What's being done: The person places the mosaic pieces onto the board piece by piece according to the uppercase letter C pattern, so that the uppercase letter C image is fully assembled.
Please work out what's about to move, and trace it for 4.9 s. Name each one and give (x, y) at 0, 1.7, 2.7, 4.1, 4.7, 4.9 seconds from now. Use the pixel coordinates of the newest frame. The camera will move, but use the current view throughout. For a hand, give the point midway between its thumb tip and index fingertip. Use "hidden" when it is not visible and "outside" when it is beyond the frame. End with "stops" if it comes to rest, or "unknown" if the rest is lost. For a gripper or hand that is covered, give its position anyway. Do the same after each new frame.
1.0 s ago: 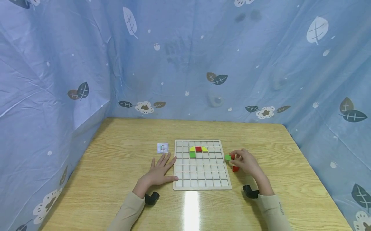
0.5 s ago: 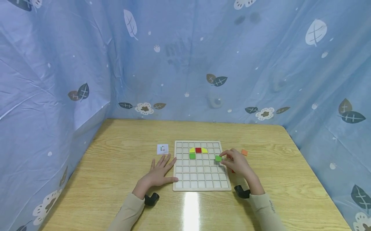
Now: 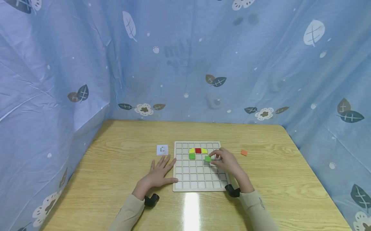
green square mosaic piece: (208, 159) (193, 162) stops
right hand: (211, 161) (195, 164) (199, 164) (225, 158) (233, 158) (235, 159)

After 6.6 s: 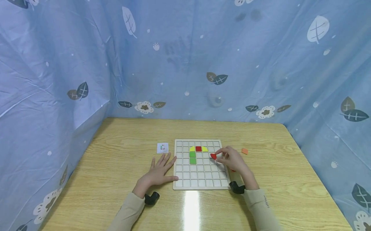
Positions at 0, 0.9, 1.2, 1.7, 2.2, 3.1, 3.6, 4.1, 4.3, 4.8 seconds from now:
red quarter-circle mosaic piece: (213, 156) (200, 163) (197, 165) (194, 167) stops
right hand: (217, 159) (204, 165) (200, 167) (197, 169) (197, 170) (204, 165) (216, 161) (228, 159) (232, 157) (240, 155)

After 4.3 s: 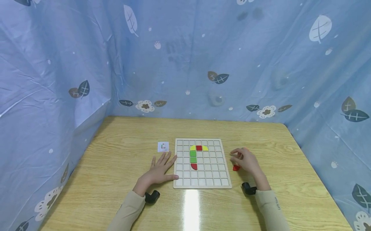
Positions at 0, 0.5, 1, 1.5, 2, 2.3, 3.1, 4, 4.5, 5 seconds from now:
orange square mosaic piece: (245, 150) (245, 150) (245, 151) (245, 151) (242, 151) (238, 151) (226, 155) (211, 160) (205, 163) (201, 166)
right hand: (233, 157) (241, 154) (248, 153) (249, 153) (246, 153) (242, 153) (230, 156) (214, 162) (207, 165) (204, 168)

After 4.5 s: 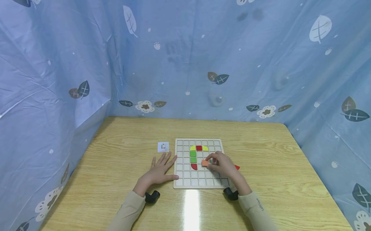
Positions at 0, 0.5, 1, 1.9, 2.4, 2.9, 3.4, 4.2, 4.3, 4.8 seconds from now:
red quarter-circle mosaic piece: (237, 167) (237, 167) (237, 167) (237, 167) (237, 167) (237, 167) (236, 167) (226, 166) (224, 166) (215, 166)
right hand: (207, 165) (204, 168) (204, 169) (215, 167) (224, 168) (233, 168) (237, 169) (227, 168) (225, 168) (215, 168)

